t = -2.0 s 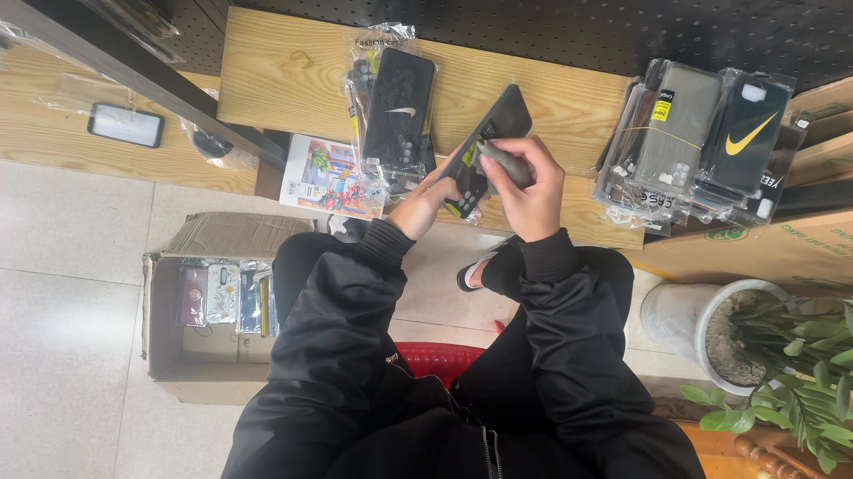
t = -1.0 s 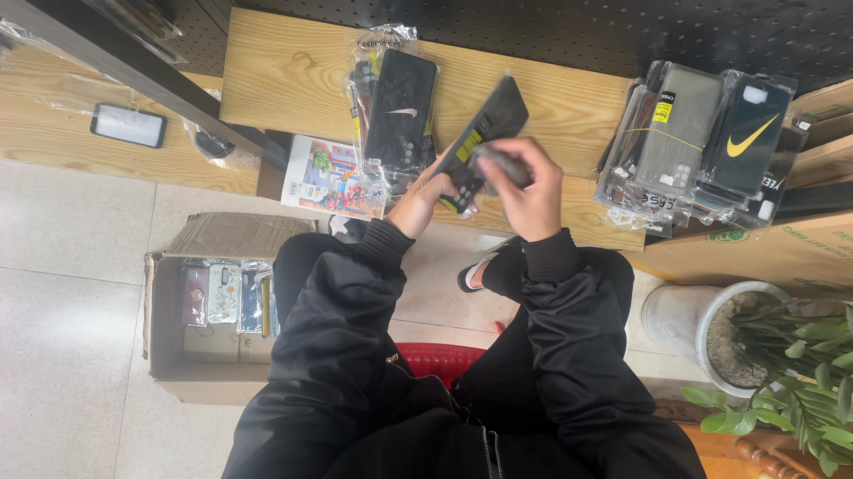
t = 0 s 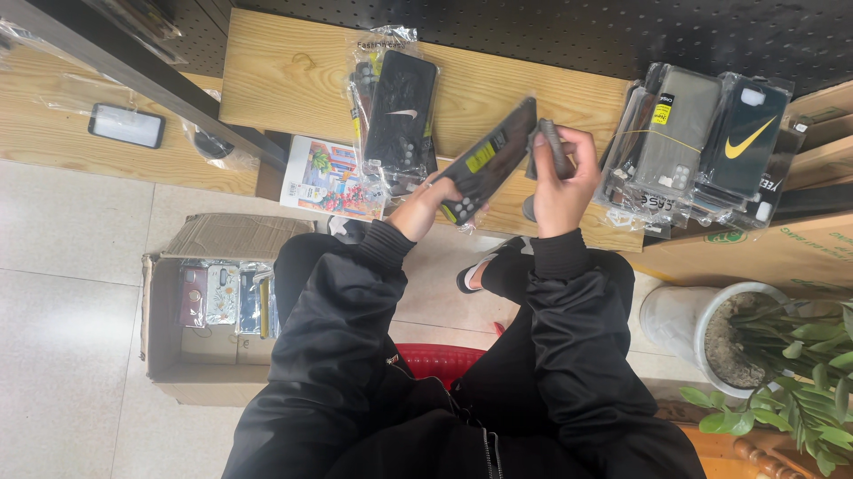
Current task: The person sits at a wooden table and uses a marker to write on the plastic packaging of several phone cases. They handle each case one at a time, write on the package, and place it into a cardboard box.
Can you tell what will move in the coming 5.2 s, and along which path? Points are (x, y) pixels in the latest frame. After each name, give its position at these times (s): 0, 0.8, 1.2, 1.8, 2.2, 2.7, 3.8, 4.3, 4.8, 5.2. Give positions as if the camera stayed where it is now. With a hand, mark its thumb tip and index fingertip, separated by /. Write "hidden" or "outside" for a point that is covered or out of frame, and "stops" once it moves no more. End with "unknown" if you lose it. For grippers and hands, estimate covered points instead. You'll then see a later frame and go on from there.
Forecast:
black phone case in clear wrapper with yellow label: (488, 160) (476, 142) (474, 143) (483, 150) (487, 166) (488, 171) (485, 156) (476, 146) (474, 143) (488, 143)
gray rolled cloth: (549, 152) (529, 157) (520, 161) (488, 189) (542, 153) (545, 152) (548, 151) (530, 157) (527, 157) (513, 168)
left hand: (475, 193)/(490, 195) (467, 187)/(481, 184) (462, 155)/(474, 156) (467, 151)/(484, 183) (483, 146)/(479, 164) (475, 202)/(477, 208) (470, 188)/(476, 201) (477, 177)/(485, 183) (481, 176)/(487, 178) (476, 193)/(492, 137)
right hand: (545, 137)/(554, 129) (514, 145)/(521, 137) (497, 153)/(505, 143) (462, 189)/(464, 172) (531, 138)/(538, 127) (536, 137)/(542, 128) (543, 134)/(550, 129) (523, 144)/(531, 136) (513, 147)/(522, 139) (520, 143)/(515, 149)

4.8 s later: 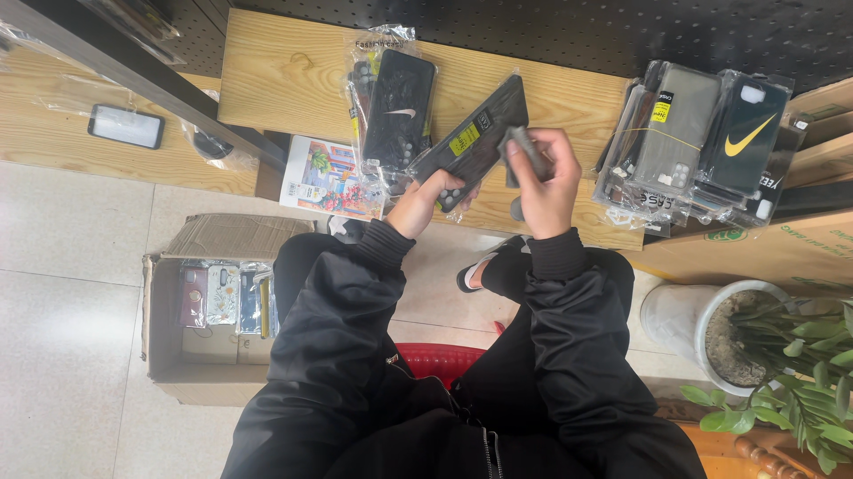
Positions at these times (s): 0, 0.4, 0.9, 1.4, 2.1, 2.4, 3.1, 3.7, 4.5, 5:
black phone case in clear wrapper with yellow label: (473, 142) (487, 142) (506, 151) (482, 125) (480, 133) (476, 122) (492, 143) (489, 144) (488, 148) (487, 151)
gray rolled cloth: (526, 156) (512, 167) (529, 189) (513, 182) (541, 151) (507, 162) (551, 149) (537, 152) (523, 156) (517, 160)
left hand: (480, 175)/(486, 177) (475, 192)/(491, 136) (487, 207)/(499, 154) (467, 166)/(468, 142) (456, 167)/(466, 152) (452, 163)/(459, 148) (478, 168)/(490, 157) (478, 164)/(491, 164) (456, 180)/(461, 191) (460, 180)/(466, 192)
right hand: (512, 146)/(521, 137) (519, 142)/(514, 148) (543, 146)/(544, 173) (525, 142)/(517, 146) (520, 139)/(534, 131) (475, 160)/(489, 146) (544, 134)/(555, 130) (524, 141)/(536, 133) (498, 150)/(512, 136) (497, 151)/(508, 141)

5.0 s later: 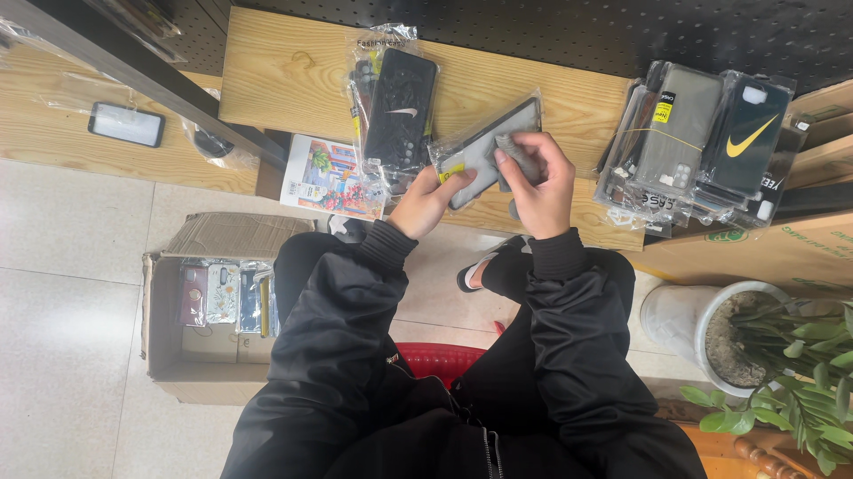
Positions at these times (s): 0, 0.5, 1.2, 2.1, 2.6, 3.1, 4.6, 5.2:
left hand: (461, 180)/(467, 192) (475, 179)/(476, 195) (474, 173)/(472, 192) (473, 188)/(481, 198) stops
right hand: (498, 150)/(509, 141) (504, 146)/(513, 140) (503, 147)/(511, 144) (521, 140)/(528, 135) (515, 144)/(524, 136) (516, 142)/(524, 139) (512, 143)/(522, 141) (495, 154)/(504, 149)

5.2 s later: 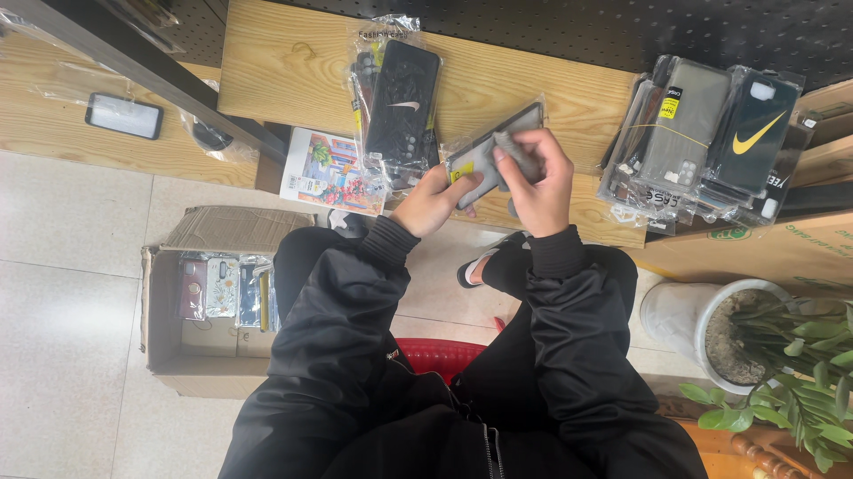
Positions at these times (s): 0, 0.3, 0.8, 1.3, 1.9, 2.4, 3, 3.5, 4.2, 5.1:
gray rolled cloth: (517, 157) (507, 166) (533, 150) (536, 147) (527, 151) stops
right hand: (498, 149)/(508, 144) (483, 162)/(493, 152) (519, 138)/(528, 131) (524, 137)/(534, 134) (513, 140)/(523, 137) stops

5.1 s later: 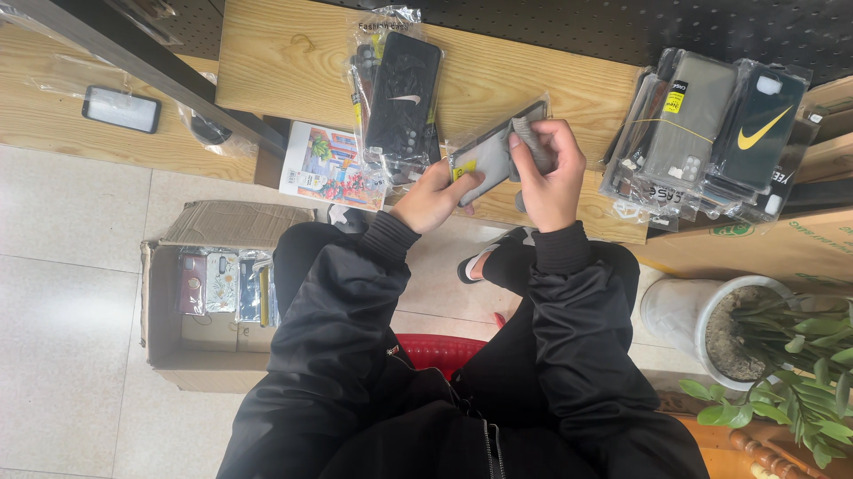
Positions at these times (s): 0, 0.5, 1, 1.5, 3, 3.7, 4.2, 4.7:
black phone case in clear wrapper with yellow label: (496, 152) (494, 151) (494, 152) (499, 153) (486, 130) (429, 76) (429, 106) (433, 110)
gray rolled cloth: (530, 146) (524, 150) (525, 149) (549, 142) (554, 142) (522, 145) hidden hidden
left hand: (480, 179)/(479, 193) (479, 177)/(478, 189) (478, 179)/(480, 191) (478, 181)/(479, 190) (465, 159)/(474, 174) (408, 134)/(411, 74) (456, 173)/(427, 111) (414, 130)/(357, 102)
right hand: (517, 134)/(527, 131) (509, 139)/(517, 136) (507, 138)/(518, 134) (538, 130)/(546, 129) (551, 129)/(556, 126) (527, 141)/(535, 128) (453, 160)/(447, 150) (434, 169)/(455, 128)

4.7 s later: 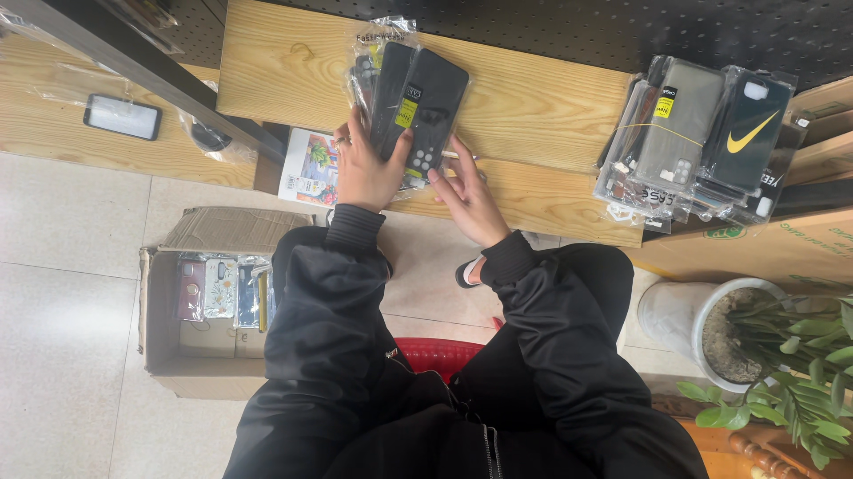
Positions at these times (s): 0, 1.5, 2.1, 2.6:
black phone case in clear wrapper with yellow label: (429, 116) (484, 140) (491, 128) (475, 146)
stack of wrapped phone cases with white swoosh case: (386, 104) (464, 104) (460, 109) (434, 119)
left hand: (411, 135)/(356, 109) (461, 168)/(440, 121) (480, 166)/(453, 127) (412, 121)/(398, 96)
right hand: (430, 173)/(451, 134) (454, 174)/(493, 120) (485, 153)/(488, 121) (457, 174)/(469, 140)

